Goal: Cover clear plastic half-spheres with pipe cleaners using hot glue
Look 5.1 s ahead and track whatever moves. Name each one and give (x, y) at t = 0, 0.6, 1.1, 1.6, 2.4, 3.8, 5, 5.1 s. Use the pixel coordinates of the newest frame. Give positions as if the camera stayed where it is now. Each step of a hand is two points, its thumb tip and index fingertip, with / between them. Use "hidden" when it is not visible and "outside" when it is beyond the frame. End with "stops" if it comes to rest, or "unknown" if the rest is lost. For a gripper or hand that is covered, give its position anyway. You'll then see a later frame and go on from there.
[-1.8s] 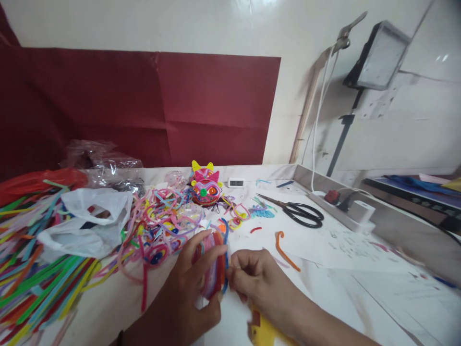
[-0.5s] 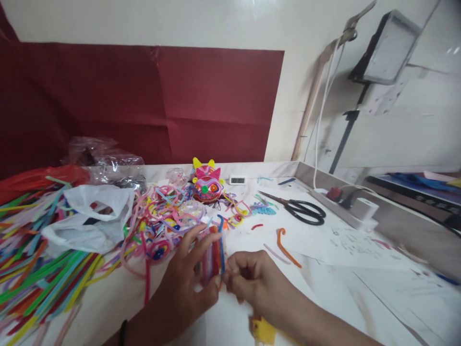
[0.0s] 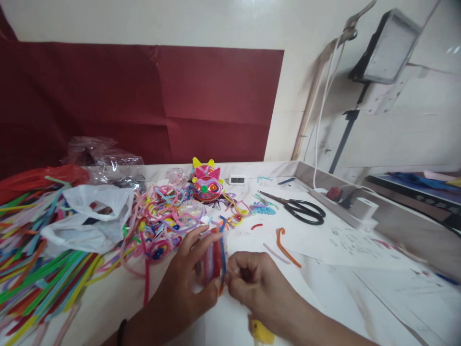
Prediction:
left hand: (210, 275)/(219, 237) (207, 273)/(217, 235) (207, 274)/(218, 235) (207, 271)/(214, 233) (205, 272)/(214, 233) (200, 282)/(224, 250) (203, 287)/(225, 248) (204, 287)/(226, 249)
right hand: (228, 282)/(236, 290) (222, 280)/(238, 289) (228, 285)/(235, 292) (218, 276)/(228, 292) (224, 278)/(227, 286) (228, 262)/(230, 271) (231, 266)/(232, 271) (231, 266)/(232, 270)

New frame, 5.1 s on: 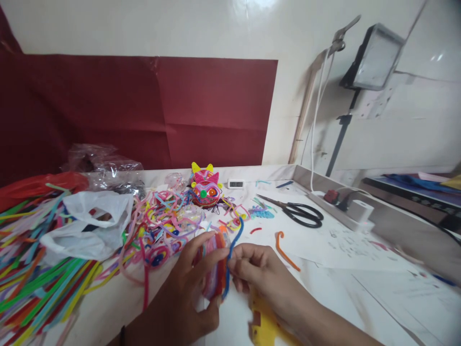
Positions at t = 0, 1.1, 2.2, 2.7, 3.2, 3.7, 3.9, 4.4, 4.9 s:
half-sphere covered in striped pipe cleaners: (213, 266) (213, 261) (212, 256) (213, 255) (214, 255) (211, 258) (211, 260) (208, 263) (207, 262)
left hand: (204, 293)/(225, 253) (206, 285)/(219, 243) (213, 272)/(206, 233) (212, 276)/(213, 238) (212, 273)/(212, 235) (211, 276)/(210, 235) (211, 280)/(213, 239) (209, 278)/(214, 239) (204, 276)/(213, 239)
right hand: (230, 271)/(232, 275) (235, 269)/(238, 272) (221, 270)/(230, 279) (217, 278)/(223, 295) (218, 275)/(223, 294) (215, 281)/(217, 297) (215, 284)/(217, 302) (211, 280)/(216, 299) (214, 272)/(222, 290)

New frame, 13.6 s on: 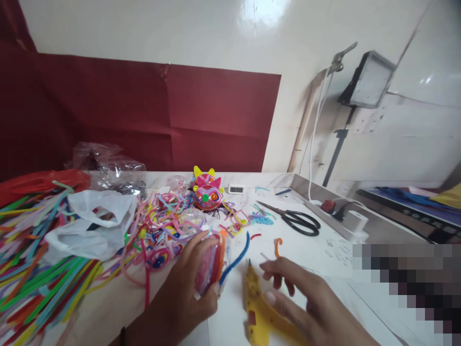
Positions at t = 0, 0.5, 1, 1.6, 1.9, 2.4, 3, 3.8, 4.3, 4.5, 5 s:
half-sphere covered in striped pipe cleaners: (210, 264) (214, 268) (217, 271) (219, 272) (221, 273) (225, 273) (226, 270) (224, 258) (219, 263) (218, 264) (216, 267)
blue pipe cleaner: (237, 260) (236, 260) (233, 264) (234, 267) (237, 267) (243, 271) (245, 272) (246, 263) (238, 265) (236, 267) (234, 271)
left hand: (205, 278)/(213, 241) (207, 284)/(219, 246) (207, 290)/(220, 248) (204, 294)/(221, 250) (204, 295)/(225, 256) (208, 293)/(231, 265) (204, 296)/(231, 262) (211, 279)/(213, 239) (216, 281)/(217, 242) (213, 281)/(216, 242) (213, 282)/(217, 246)
right hand: (266, 288)/(258, 274) (236, 251)/(248, 260) (229, 247)/(241, 255) (229, 250)/(239, 255) (232, 258)/(241, 254) (241, 268)/(243, 256) (243, 268)/(249, 250) (245, 260)/(254, 246) (231, 286)/(245, 262) (229, 289)/(241, 262) (228, 293)/(239, 267)

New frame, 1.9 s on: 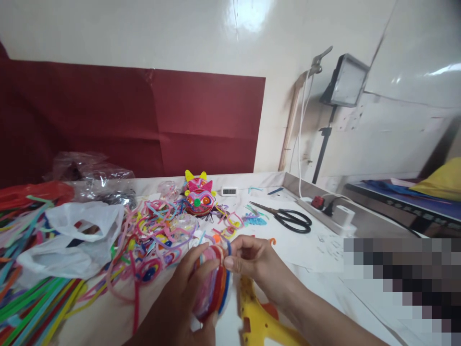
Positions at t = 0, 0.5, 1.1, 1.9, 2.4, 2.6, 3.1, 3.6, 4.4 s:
half-sphere covered in striped pipe cleaners: (212, 282) (216, 281) (217, 278) (214, 266) (210, 272) (208, 273) (206, 277) stops
blue pipe cleaner: (228, 275) (233, 278) (235, 280) (236, 270) (228, 273) (226, 275) (224, 279) (222, 281) (220, 286)
left hand: (196, 307)/(215, 263) (200, 304)/(222, 273) (197, 308)/(221, 270) (202, 289)/(203, 247) (209, 290)/(207, 250) (205, 290)/(207, 250) (205, 292)/(208, 253) stops
right hand: (221, 266)/(232, 261) (230, 276)/(234, 261) (232, 276)/(240, 255) (234, 267)/(245, 251) (220, 296)/(236, 268) (218, 300)/(232, 269) (217, 305)/(230, 274) (216, 295)/(232, 270) (219, 306)/(231, 273)

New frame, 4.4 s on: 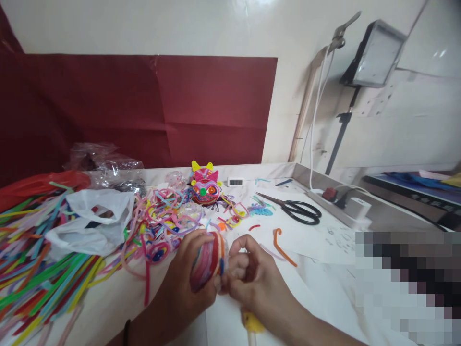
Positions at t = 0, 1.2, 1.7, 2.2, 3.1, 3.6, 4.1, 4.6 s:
blue pipe cleaner: (222, 268) (224, 278) (222, 279) (225, 279) (225, 281) (220, 283) hidden hidden
right hand: (220, 286)/(233, 257) (222, 274)/(231, 256) (221, 273)/(232, 249) (227, 277)/(240, 251) (227, 276)/(239, 252) (220, 283)/(234, 256) (212, 285)/(232, 259) (212, 290)/(232, 263)

